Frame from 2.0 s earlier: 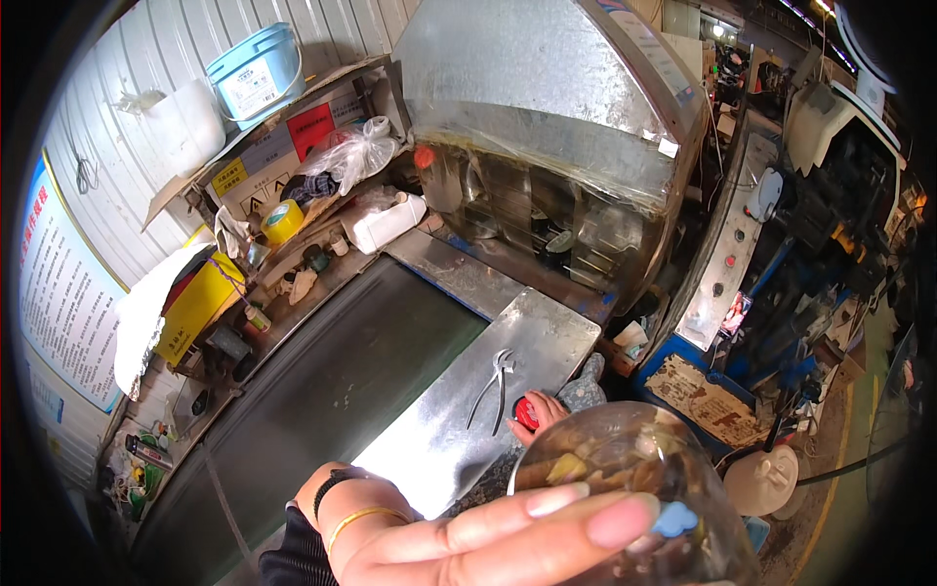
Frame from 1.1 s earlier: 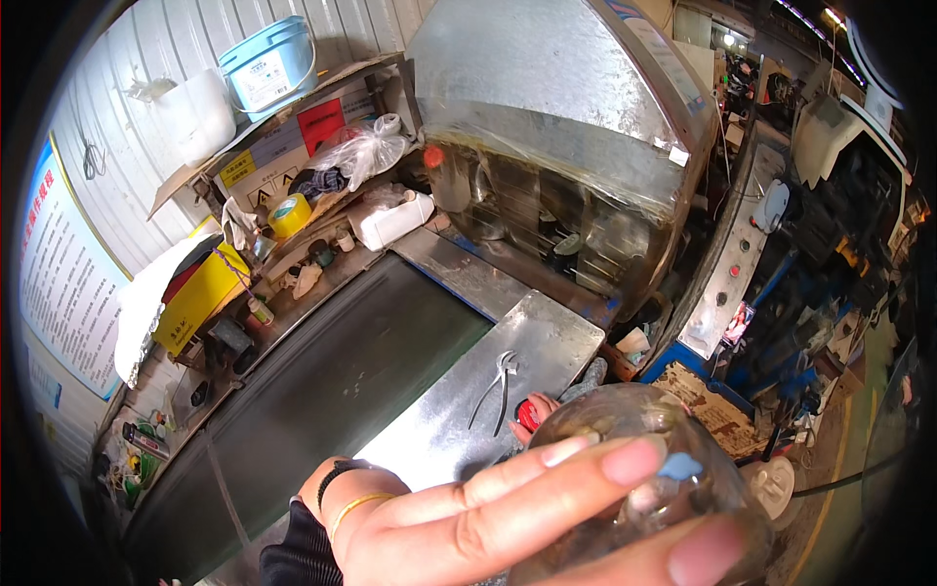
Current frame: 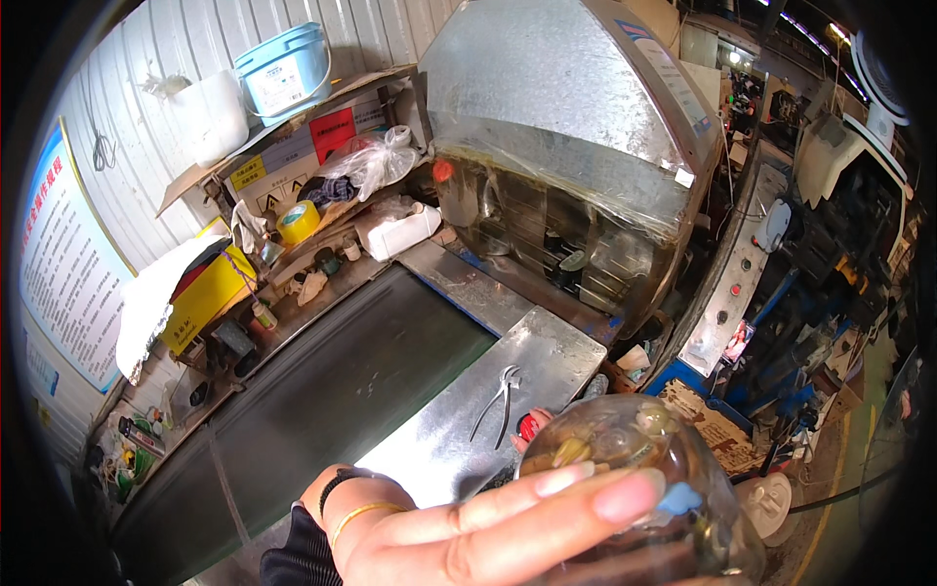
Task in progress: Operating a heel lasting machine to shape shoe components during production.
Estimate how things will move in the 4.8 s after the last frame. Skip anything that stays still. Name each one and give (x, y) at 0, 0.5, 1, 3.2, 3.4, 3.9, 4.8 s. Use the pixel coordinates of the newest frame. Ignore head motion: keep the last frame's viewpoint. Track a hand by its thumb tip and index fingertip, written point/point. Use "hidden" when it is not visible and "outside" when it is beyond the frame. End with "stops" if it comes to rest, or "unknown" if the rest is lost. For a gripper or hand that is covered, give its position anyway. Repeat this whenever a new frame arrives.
clear glass jar of tea: (638, 491) (491, 461) (451, 464) (301, 303) stops
red jar lid: (530, 428) (535, 426) (464, 462) (293, 290) stops
left hand: outside (511, 505)/(484, 417) (472, 486)/(433, 432) (410, 501)/(383, 473) (399, 507)/(374, 487) (410, 485)/(383, 467) (499, 473)/(485, 454)
right hand: (530, 426)/(543, 401) (520, 436)/(537, 411) (454, 484)/(453, 451) (414, 424)/(420, 391) (403, 417)/(410, 387) (439, 426)/(428, 395) (407, 367)/(419, 356)

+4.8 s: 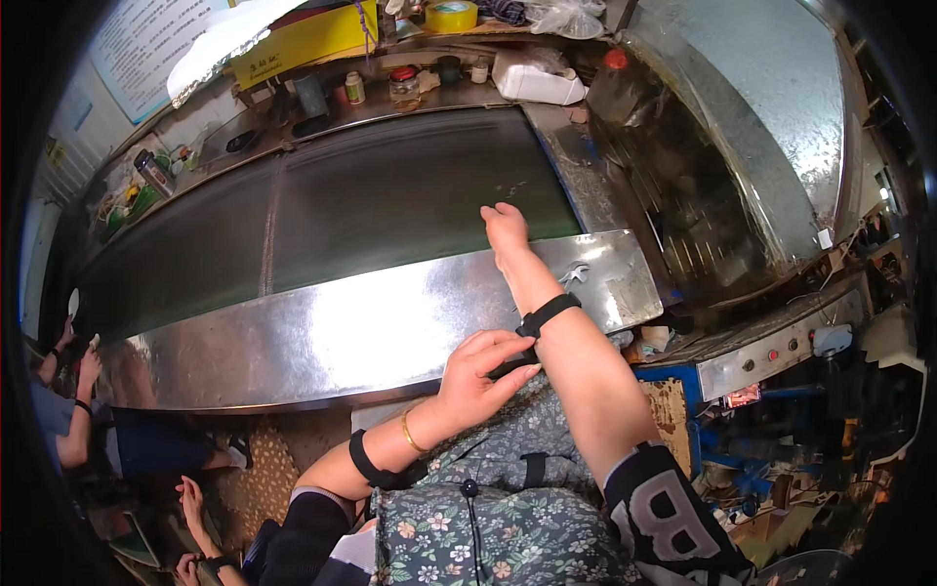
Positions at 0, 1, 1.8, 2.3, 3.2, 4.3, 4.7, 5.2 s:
left hand: (532, 371)/(531, 343) (519, 372)/(511, 349) (498, 380)/(498, 362) (553, 447)/(540, 439) (517, 374)/(509, 358) (461, 334)/(468, 302) (460, 334)/(466, 302) (453, 328)/(462, 299)
right hand: (481, 206)/(495, 203) (455, 233)/(460, 227) (453, 243)/(460, 235) (459, 222)/(464, 212) (486, 221)/(482, 213) (572, 445)/(586, 435) (696, 409)/(685, 405) (700, 416)/(692, 409)

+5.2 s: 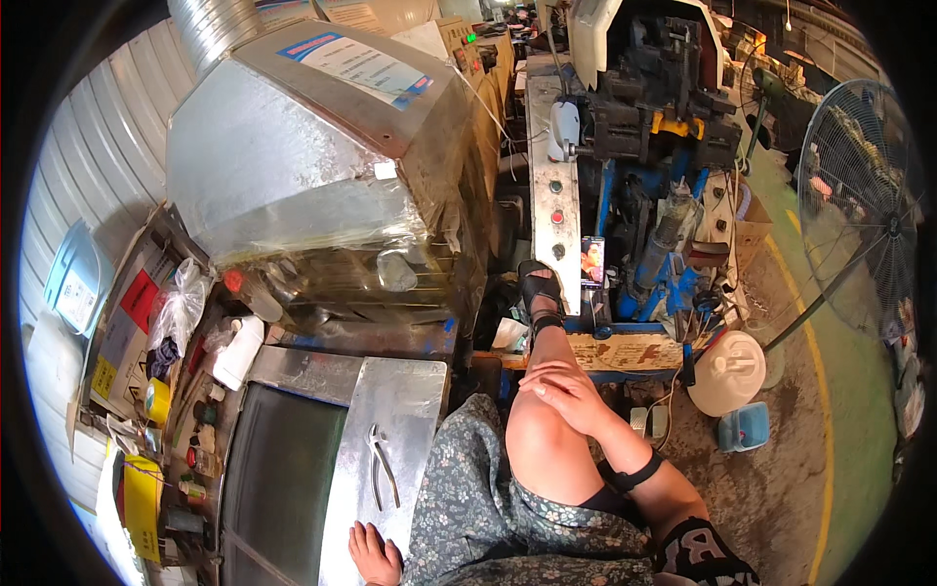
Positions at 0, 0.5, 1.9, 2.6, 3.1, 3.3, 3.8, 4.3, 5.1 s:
left hand: (391, 543)/(370, 525) (526, 478)/(524, 449) (539, 468)/(532, 448) (538, 482)/(537, 474) (527, 488)/(530, 484) (529, 486)/(532, 480) (532, 486)/(534, 483) (533, 495)/(536, 489) (536, 488)/(539, 479)
right hand: (535, 386)/(529, 388) (561, 384)/(545, 388) (556, 378)/(544, 380) (542, 370)/(535, 374) (555, 372)/(545, 376) stops

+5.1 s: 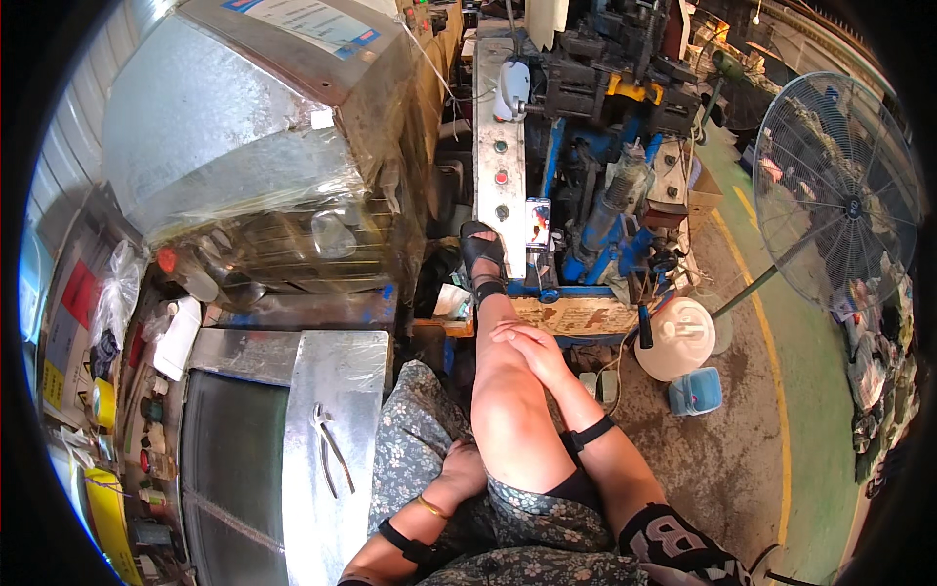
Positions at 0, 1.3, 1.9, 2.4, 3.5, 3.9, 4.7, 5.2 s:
left hand: (493, 459)/(495, 450) (486, 469)/(488, 461) (495, 444)/(488, 438) (491, 441)/(483, 436) (471, 443)/(469, 419) (474, 441)/(471, 416) (509, 448)/(509, 433) (573, 451)/(557, 414)
right hand: (507, 337)/(496, 340) (513, 341)/(500, 345) (514, 325)/(501, 329) (506, 323)/(492, 326) (490, 318)/(480, 322) (493, 315)/(483, 320) (564, 242)/(554, 239) (510, 206)/(490, 204)

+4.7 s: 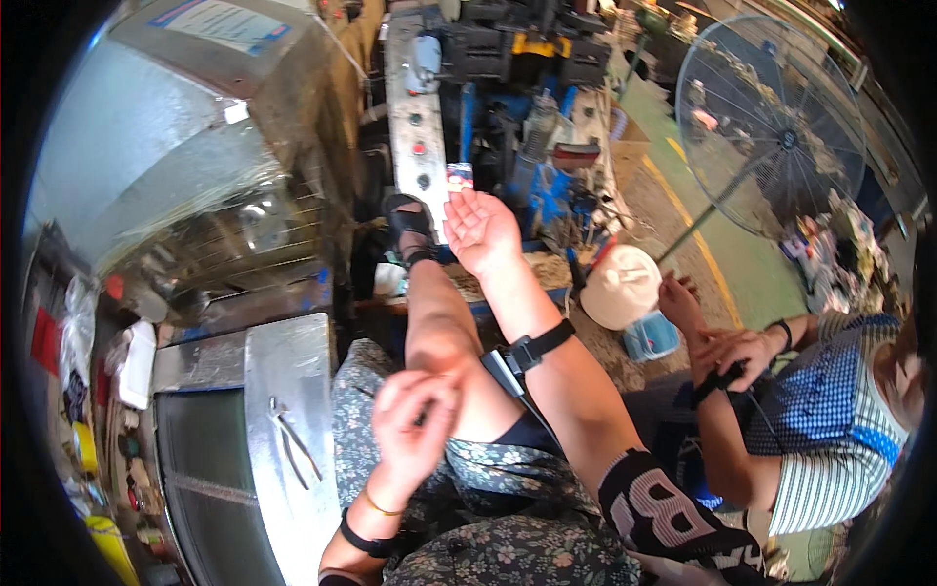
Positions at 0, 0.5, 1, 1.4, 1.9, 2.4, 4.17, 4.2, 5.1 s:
left hand: (450, 397)/(445, 380) (511, 386)/(484, 348) (510, 409)/(487, 392) (518, 425)/(505, 419) (275, 246)/(270, 256) (273, 250)/(276, 254) (279, 268)/(282, 271) (281, 271)/(283, 274) (444, 522)/(441, 491)
right hand: (475, 192)/(464, 191) (411, 161)/(393, 163) (374, 186)/(353, 192) (382, 189)/(363, 196) (315, 408)/(312, 399) (368, 488)/(351, 456) (365, 506)/(356, 476) (366, 509)/(356, 480) (467, 453)/(453, 425)

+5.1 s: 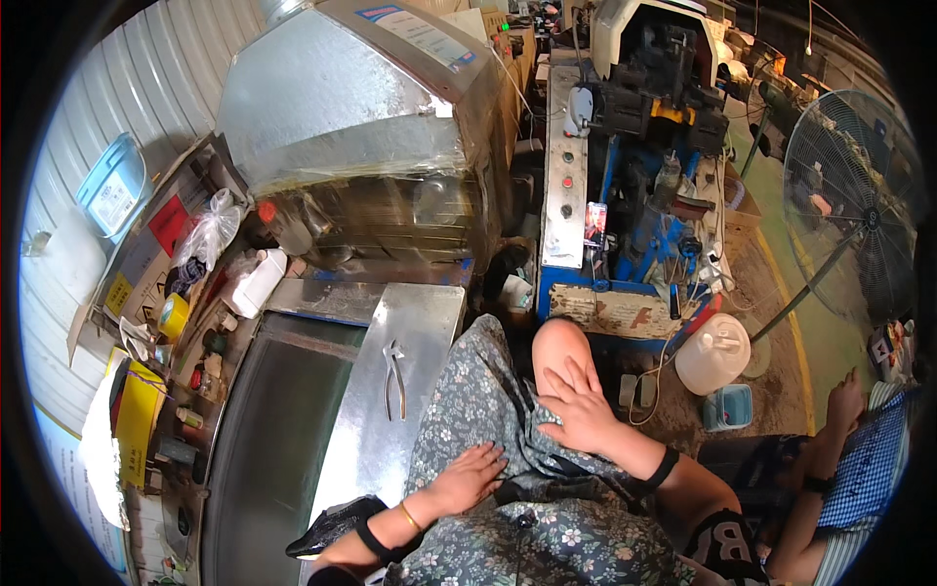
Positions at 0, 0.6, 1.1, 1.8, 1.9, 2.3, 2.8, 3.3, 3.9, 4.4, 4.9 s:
left hand: (497, 488)/(509, 459) (388, 460)/(387, 455) (526, 457)/(537, 440) (519, 451)/(527, 437) (517, 452)/(525, 438) (519, 452)/(528, 437) (529, 452)/(537, 436) (548, 466)/(564, 443) (582, 442)/(591, 415) (584, 439)/(587, 418) (594, 439)/(611, 403)
right hand: (545, 431)/(543, 404) (548, 385)/(548, 383) (580, 346)/(585, 353) (602, 262)/(600, 282) (597, 260)/(595, 281) (555, 275)/(559, 294) (558, 353)/(559, 351) (470, 379)/(481, 378) (470, 318)/(464, 323) (481, 312)/(476, 318) (500, 328)/(501, 328)

